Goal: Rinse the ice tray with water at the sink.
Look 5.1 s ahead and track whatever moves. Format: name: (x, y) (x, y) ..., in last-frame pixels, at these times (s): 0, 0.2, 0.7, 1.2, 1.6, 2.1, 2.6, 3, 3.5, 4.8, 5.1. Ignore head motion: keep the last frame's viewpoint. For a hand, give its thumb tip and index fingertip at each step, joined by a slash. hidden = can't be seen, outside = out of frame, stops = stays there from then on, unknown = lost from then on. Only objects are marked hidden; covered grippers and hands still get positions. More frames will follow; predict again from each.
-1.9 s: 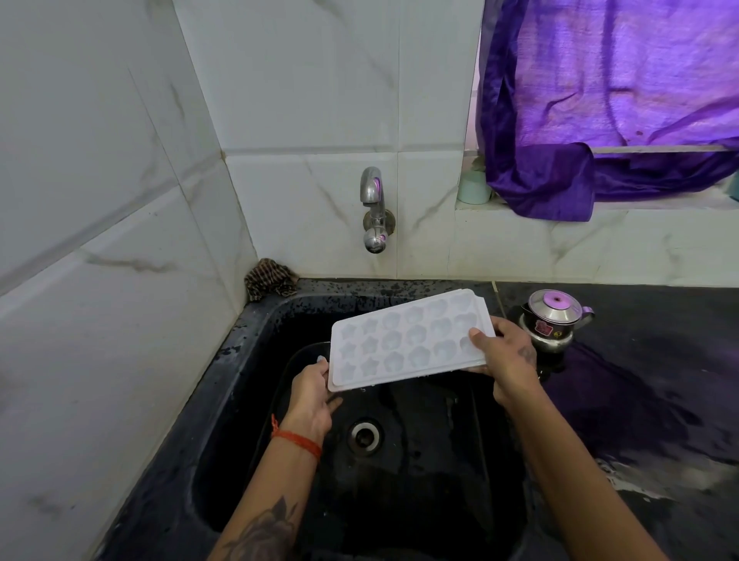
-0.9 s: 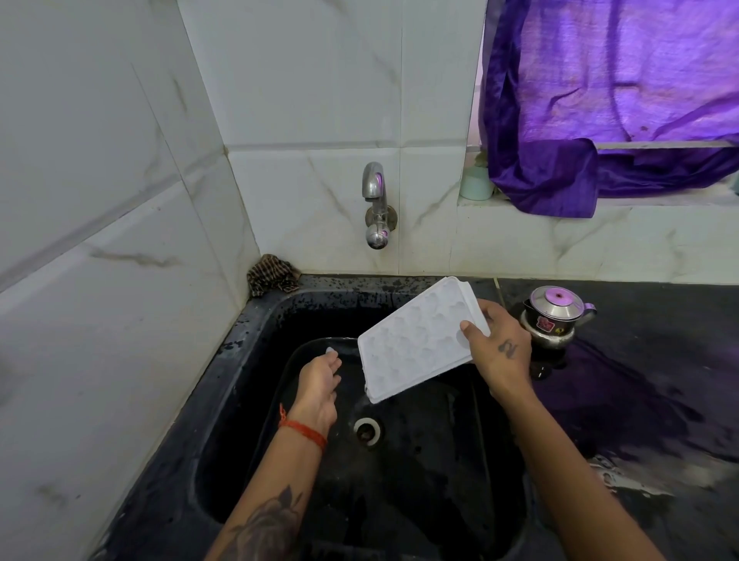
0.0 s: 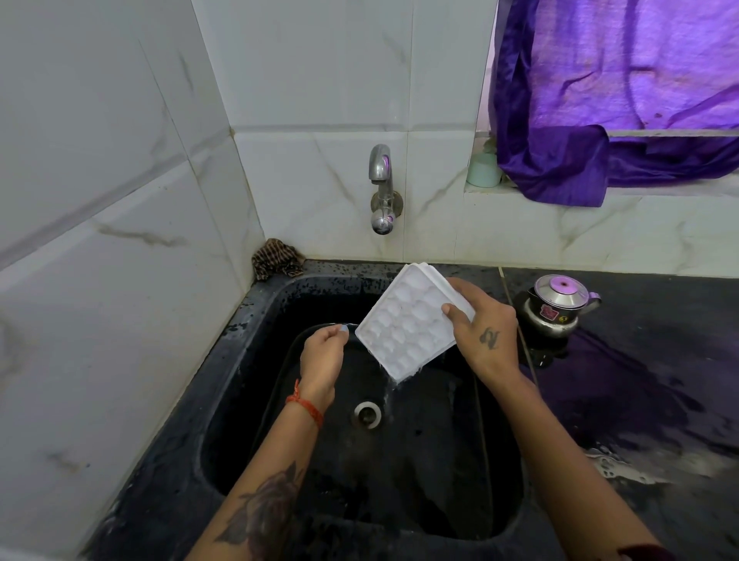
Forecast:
white plastic ice tray: (413, 322) (413, 321) (412, 322) (413, 321) (410, 321) (405, 326) (400, 324) (399, 323) (398, 324) (445, 344) (490, 347)
left hand: (347, 328)/(352, 328) (347, 329)/(353, 332) (353, 337)/(346, 329) (367, 351)/(347, 326) (372, 352)/(350, 321) (364, 335)/(368, 306) (361, 329)/(361, 316) (360, 331)/(360, 317) (358, 330)/(358, 317) (377, 351)/(377, 364) (413, 353)/(411, 347)
right hand: (448, 305)/(444, 282) (446, 305)/(441, 282) (444, 308)/(432, 284) (445, 307)/(431, 283) (441, 310)/(428, 286) (437, 313)/(421, 291) (431, 314)/(414, 297) (435, 316)/(413, 298) (430, 316)/(410, 298) (504, 331)/(507, 314) (567, 336)/(567, 325)

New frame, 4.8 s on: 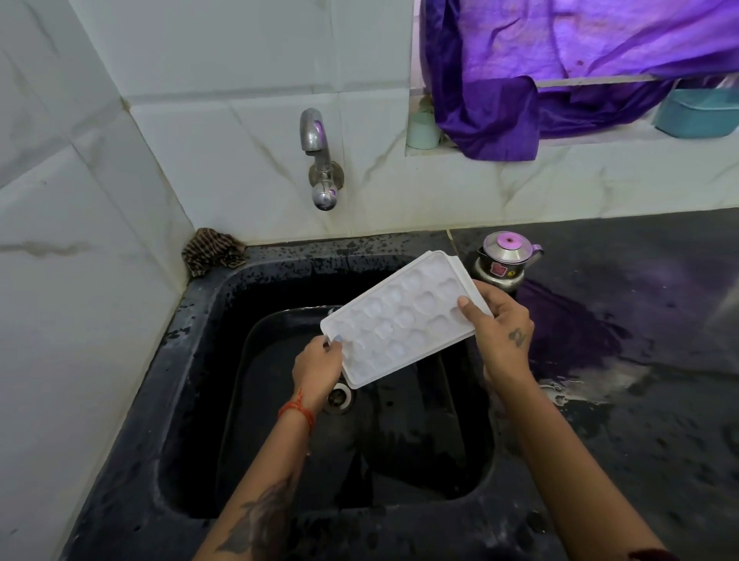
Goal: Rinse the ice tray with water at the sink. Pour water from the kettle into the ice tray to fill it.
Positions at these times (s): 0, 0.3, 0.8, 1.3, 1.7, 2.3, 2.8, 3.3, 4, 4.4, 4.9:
white plastic ice tray: (405, 318) (449, 313) (551, 327) (603, 362) (611, 376) stops
small steel kettle with lid: (505, 260) (505, 260) (505, 260) (505, 260) (505, 260) (505, 260) (505, 260) (503, 258) (543, 271) (586, 301) (622, 332)
left hand: (337, 335)/(339, 348) (374, 332)/(371, 325) (470, 339)/(466, 326) (526, 362)/(511, 348) (532, 374)/(516, 360) (546, 321)/(509, 298) (528, 287)/(482, 262) (527, 276)/(484, 259) (556, 293)/(522, 265) (604, 325)/(564, 292) (643, 360)/(603, 337)
right hand: (461, 297)/(461, 279) (518, 292)/(517, 281) (624, 309)/(618, 304) (683, 352)/(671, 350) (699, 375)/(689, 381) (659, 314)/(666, 303) (559, 266)/(568, 245) (517, 278)/(522, 251) (566, 256)/(582, 271) (611, 285)/(626, 299) (647, 310)/(665, 325)

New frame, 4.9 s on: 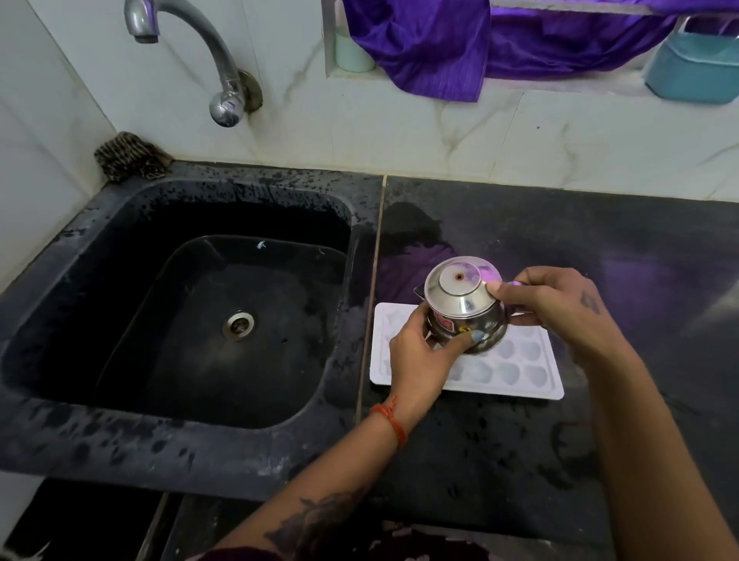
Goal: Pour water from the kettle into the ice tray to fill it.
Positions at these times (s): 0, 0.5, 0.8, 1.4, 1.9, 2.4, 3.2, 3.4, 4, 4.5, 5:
small steel kettle with lid: (464, 303) (462, 312) (461, 314) (460, 315) (471, 311) (493, 313) (496, 313) (494, 307) (524, 316) (529, 320) (529, 314)
left hand: (478, 336)/(451, 306) (476, 336)/(456, 322) (469, 339)/(457, 327) (468, 339)/(455, 327) (476, 332)/(457, 312) (497, 334)/(481, 324) (503, 333)/(485, 322) (505, 329)/(484, 316) (525, 334)/(506, 326) (532, 338)/(512, 335) (537, 336)/(513, 320)
right hand: (490, 283)/(503, 302) (474, 280)/(495, 302) (471, 276)/(493, 305) (471, 283)/(491, 308) (493, 284)/(507, 306) (501, 276)/(528, 304) (506, 280)/(528, 302) (511, 281)/(529, 300) (529, 277)/(555, 302) (531, 281)/(557, 302) (550, 291)/(566, 311)

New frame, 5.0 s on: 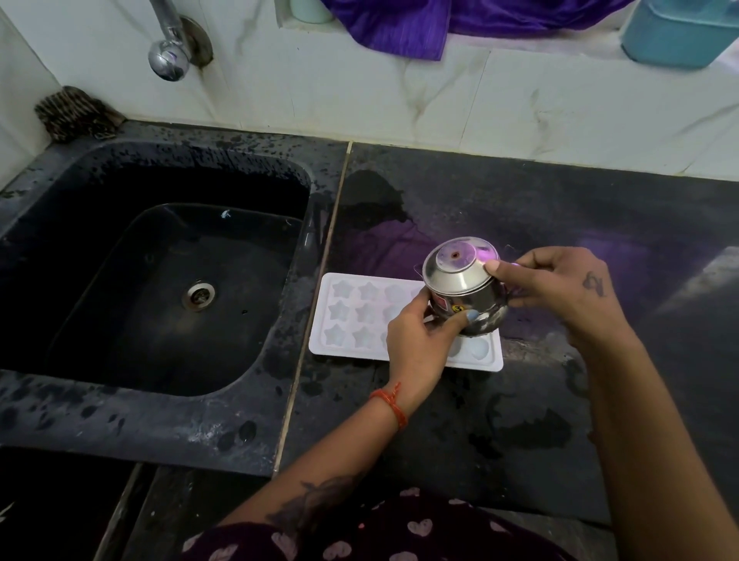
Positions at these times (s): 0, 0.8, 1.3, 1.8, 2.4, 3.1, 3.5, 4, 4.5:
small steel kettle with lid: (465, 285) (494, 299) (495, 296) (515, 296) (533, 307) (532, 301) (551, 308) (559, 311) (558, 309)
left hand: (473, 307)/(454, 292) (496, 318)/(482, 312) (496, 316)/(481, 308) (517, 318)/(499, 307) (531, 324)/(518, 315) (534, 321)/(516, 306) (550, 325)/(530, 315) (563, 330)/(539, 323) (557, 328)/(535, 319)
right hand: (483, 260)/(499, 281) (499, 256)/(524, 283) (505, 261)/(525, 286) (534, 264)/(549, 287) (537, 260)/(566, 291) (559, 275)/(571, 297) (568, 263)/(587, 295) (568, 264)/(592, 291) (578, 275)/(593, 301)

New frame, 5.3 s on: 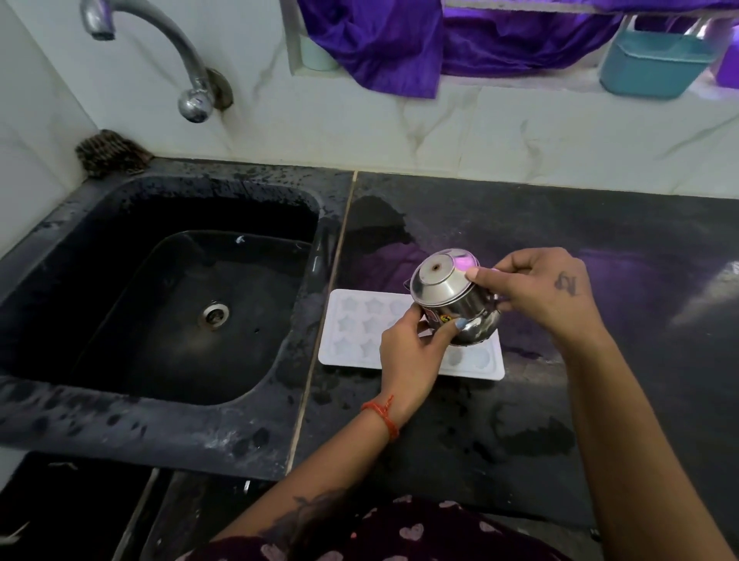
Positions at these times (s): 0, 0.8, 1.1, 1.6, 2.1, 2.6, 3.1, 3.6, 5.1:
small steel kettle with lid: (455, 296) (399, 304) (402, 304) (411, 304) (433, 315) (436, 316) (448, 317) (466, 326) (498, 333)
left hand: (460, 317)/(446, 306) (403, 319)/(396, 316) (407, 321)/(400, 319) (424, 327)/(410, 319) (440, 331)/(428, 328) (443, 332)/(431, 327) (458, 336)/(442, 331) (469, 343)/(458, 338) (511, 349)/(493, 345)
right hand: (465, 264)/(481, 282) (383, 264)/(411, 278) (385, 265)/(415, 277) (414, 276)/(433, 288) (425, 277)/(449, 294) (429, 279)/(453, 294) (451, 286)/(471, 300) (455, 284)/(482, 302) (488, 289)/(520, 313)

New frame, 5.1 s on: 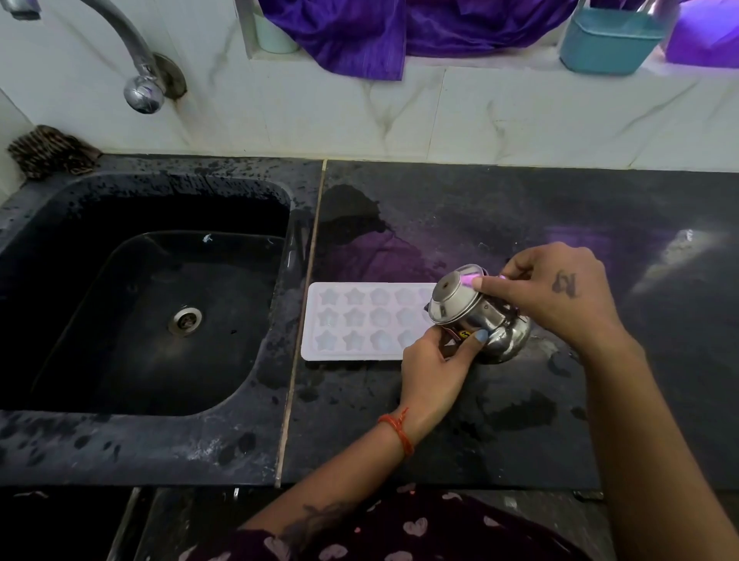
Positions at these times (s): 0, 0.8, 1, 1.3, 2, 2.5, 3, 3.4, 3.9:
small steel kettle with lid: (478, 313) (484, 309) (496, 314) (508, 319) (507, 313) (526, 315) (534, 320) (535, 318) (512, 305)
left hand: (492, 328)/(473, 326) (493, 331)/(474, 326) (503, 334)/(484, 330) (519, 337)/(498, 334) (512, 336)/(494, 330) (535, 336)/(514, 332) (545, 339)/(530, 336) (544, 339)/(522, 339) (520, 327)/(500, 317)
right hand: (465, 271)/(498, 292) (491, 280)/(511, 296) (500, 277)/(523, 299) (497, 277)/(531, 299) (510, 276)/(535, 299) (532, 277)/(555, 301) (525, 275)/(558, 298) (536, 279)/(564, 303) (525, 275)/(542, 293)

